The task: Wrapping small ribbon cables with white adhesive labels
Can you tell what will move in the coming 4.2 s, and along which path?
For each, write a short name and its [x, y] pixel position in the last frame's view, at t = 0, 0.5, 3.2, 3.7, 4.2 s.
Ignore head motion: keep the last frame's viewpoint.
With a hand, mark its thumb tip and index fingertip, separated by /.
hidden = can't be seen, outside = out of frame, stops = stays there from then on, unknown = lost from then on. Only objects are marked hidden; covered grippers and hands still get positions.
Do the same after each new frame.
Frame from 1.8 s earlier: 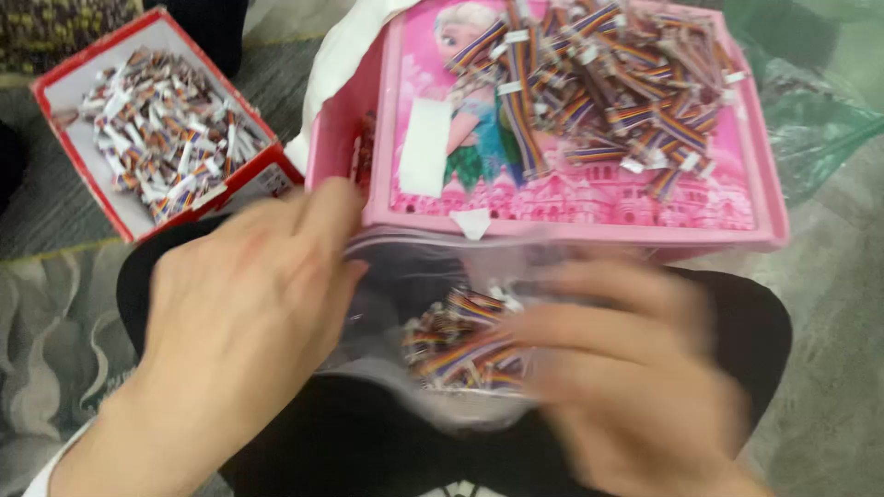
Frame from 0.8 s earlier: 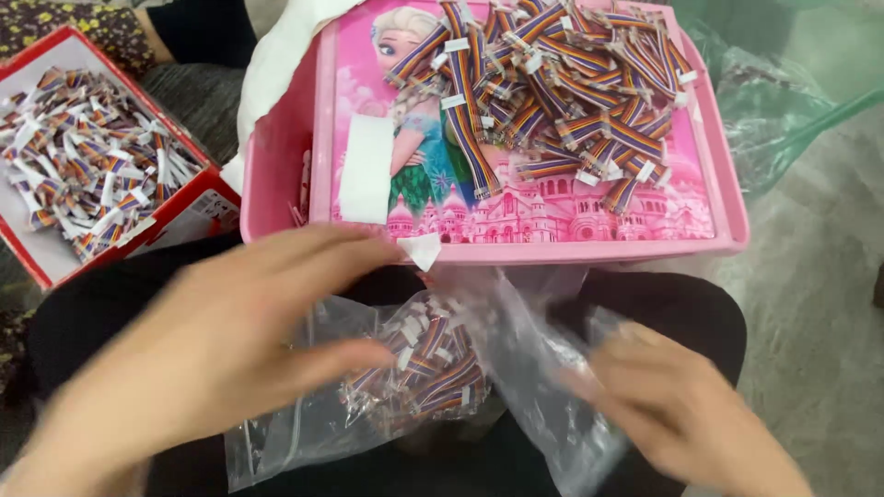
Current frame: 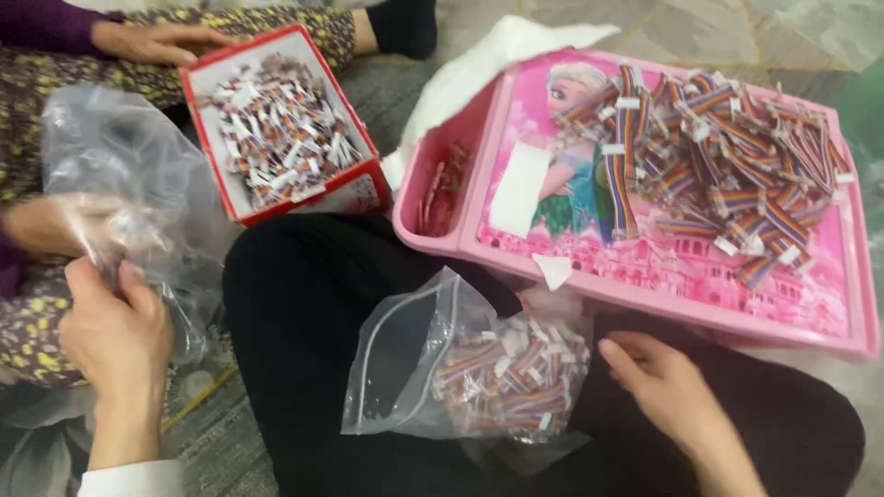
empty crumpled clear plastic bag: [124, 207] outside outside outside hidden
striped ribbon cable: hidden hidden hidden [529, 285] [567, 325]
left hand: [125, 272]/[104, 275] [220, 316]/[219, 296] unknown
right hand: [612, 353]/[609, 346] [593, 386]/[580, 368] [612, 200]/[624, 181] [554, 311]/[548, 296] [573, 348]/[547, 363]

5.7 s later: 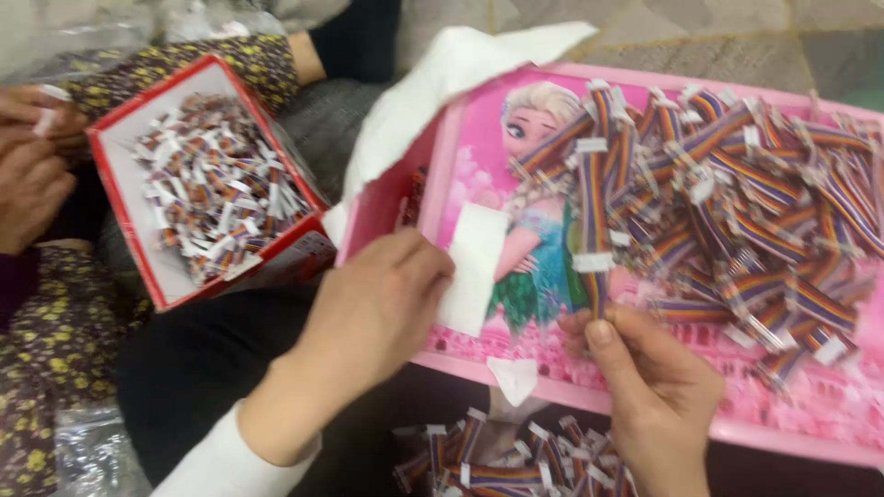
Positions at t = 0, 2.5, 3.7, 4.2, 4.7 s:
striped ribbon cable: [597, 297] hidden hidden hidden [614, 310]
left hand: [439, 283]/[440, 274] [155, 179]/[174, 204] [183, 208]/[201, 195] [162, 195]/[183, 220] [207, 230]/[199, 202]

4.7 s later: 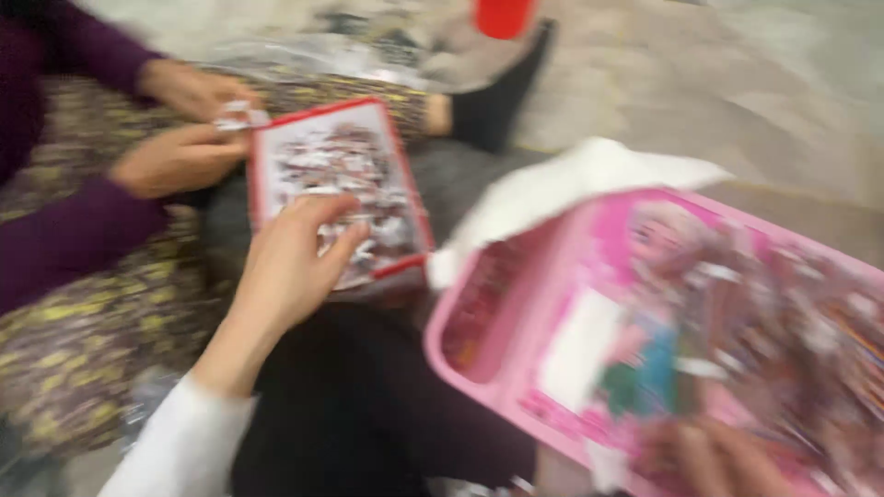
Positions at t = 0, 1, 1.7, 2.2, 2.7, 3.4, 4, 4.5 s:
striped ribbon cable: [693, 398] [675, 379] [660, 392] [678, 388] [659, 387] [641, 441] [617, 454] [615, 441]
white adhesive label: hidden hidden hidden hidden hidden outside outside [629, 484]
left hand: [357, 235]/[351, 208] [561, 346]/[559, 330] [568, 358]/[562, 348] [565, 413]/[581, 400] [566, 385]/[569, 348] outside/[607, 495] outside outside
right hand: [689, 435]/[661, 443] [700, 428]/[689, 406] [672, 440]/[666, 423] [681, 438]/[682, 421] [680, 436]/[673, 412] outside/[659, 489] outside/[629, 476] outside/[640, 471]

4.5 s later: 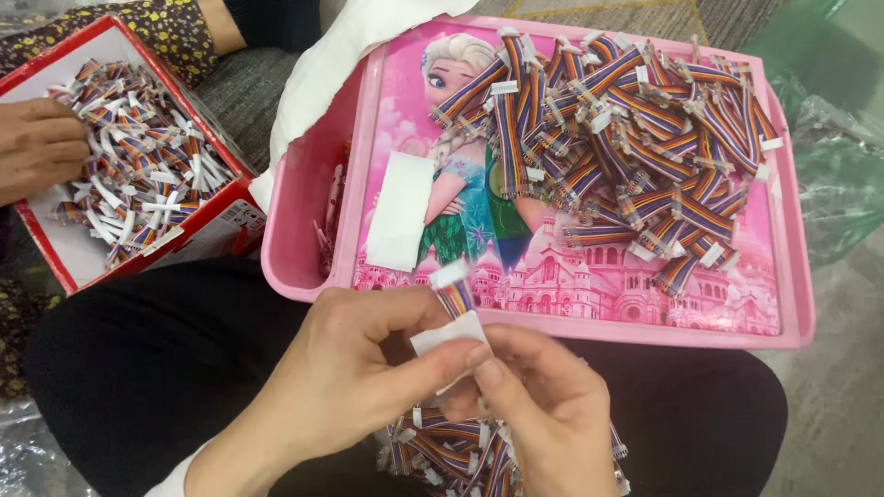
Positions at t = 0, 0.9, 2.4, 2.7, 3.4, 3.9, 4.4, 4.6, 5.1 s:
striped ribbon cable: [463, 315] [493, 388] [491, 356] [499, 303] [518, 278] stops
striped ribbon cable: hidden hidden hidden hidden [539, 292] [481, 341] [579, 272] [568, 276] [562, 280]
white adhesive label: [452, 345] [485, 391] [490, 356] [495, 303] [505, 292] [514, 282] stops
left hand: [463, 358]/[445, 370] [460, 414]/[469, 401] [493, 343]/[474, 359] [497, 262]/[465, 307] [519, 276]/[528, 227] [471, 359]/[502, 309] [366, 245]/[364, 231] [378, 229]/[377, 218] [386, 232]/[383, 224]
right hand: [487, 373]/[478, 332] [494, 407]/[485, 345] [497, 376]/[470, 375] [566, 318]/[560, 287] [592, 353]/[607, 323] [495, 380]/[458, 394] [585, 310]/[573, 291] [576, 313]/[560, 298] [569, 312]/[551, 303]

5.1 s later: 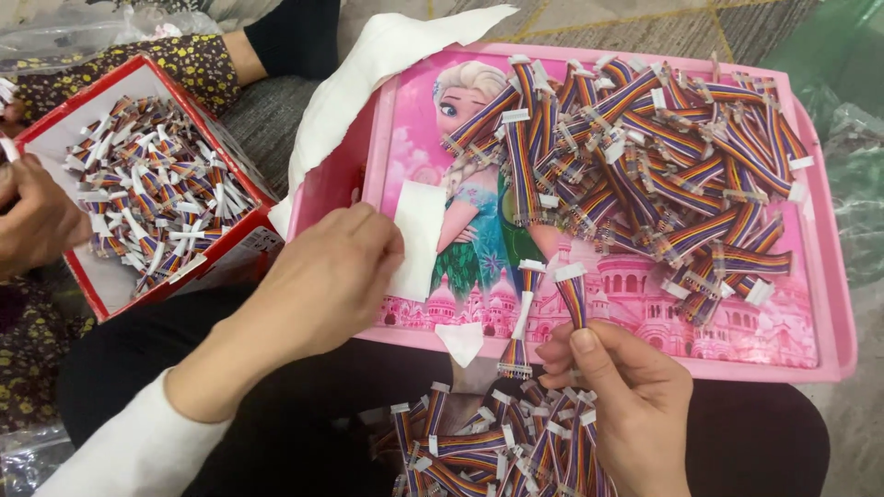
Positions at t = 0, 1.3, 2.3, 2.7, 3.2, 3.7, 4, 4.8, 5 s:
striped ribbon cable: [576, 306] [503, 352] [478, 391] [499, 423] [501, 421] [483, 422] [490, 438] [493, 383] [570, 322]
white adhesive label: hidden [482, 408] [489, 365] [484, 403] [493, 421] [480, 421] [488, 439] [491, 378] [570, 324]
left hand: [394, 260]/[391, 251] [461, 425]/[474, 418] [425, 390]/[472, 415] [464, 449]/[473, 431] [465, 445]/[464, 441] [458, 430]/[464, 420] [485, 443]/[485, 420] [483, 343]/[483, 374] [479, 278]/[484, 297]
right hand: [583, 342]/[564, 330] [515, 395]/[488, 368] [521, 421]/[523, 408] [501, 450]/[521, 449] [519, 437]/[503, 419] [514, 445]/[492, 416] [516, 459]/[500, 433] [510, 412]/[498, 391] [571, 362]/[582, 339]

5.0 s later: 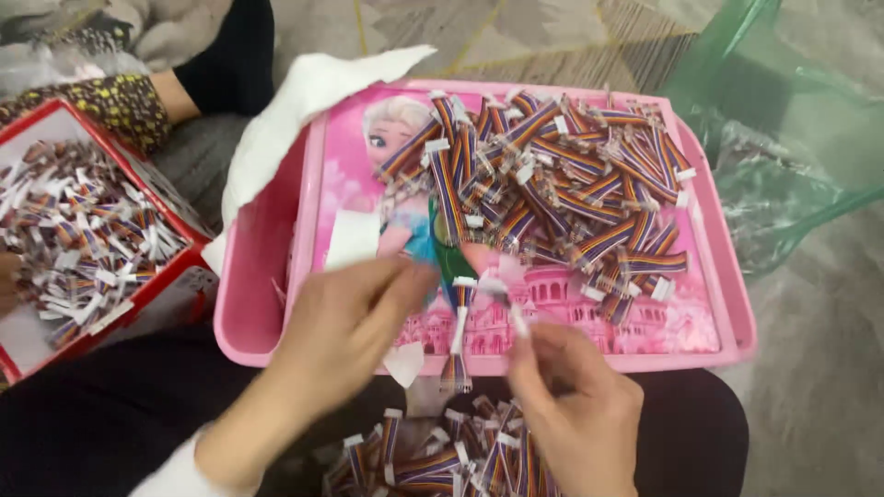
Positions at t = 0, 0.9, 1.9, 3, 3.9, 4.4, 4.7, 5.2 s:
striped ribbon cable: [517, 320] hidden [489, 296] stops
striped ribbon cable: [446, 191] [463, 330] hidden [551, 291] [545, 289] [459, 350] [434, 346] [423, 334]
white adhesive label: [518, 322] hidden [486, 295] stops
white adhesive label: hidden hidden hidden hidden [388, 388] [411, 373] [426, 383] [417, 361]
left hand: [423, 282]/[432, 300] [465, 362]/[473, 271] [339, 314]/[346, 299] [347, 251]/[340, 240] [357, 386]/[346, 381] [391, 403]/[408, 403] [424, 418]/[414, 414] [421, 374]/[380, 392]
right hand: [517, 356]/[527, 334] [478, 347]/[451, 337] [498, 379]/[491, 395] [550, 323]/[539, 310] [544, 319]/[531, 305] [473, 380]/[446, 379] [447, 400]/[438, 366] [449, 395]/[441, 358]

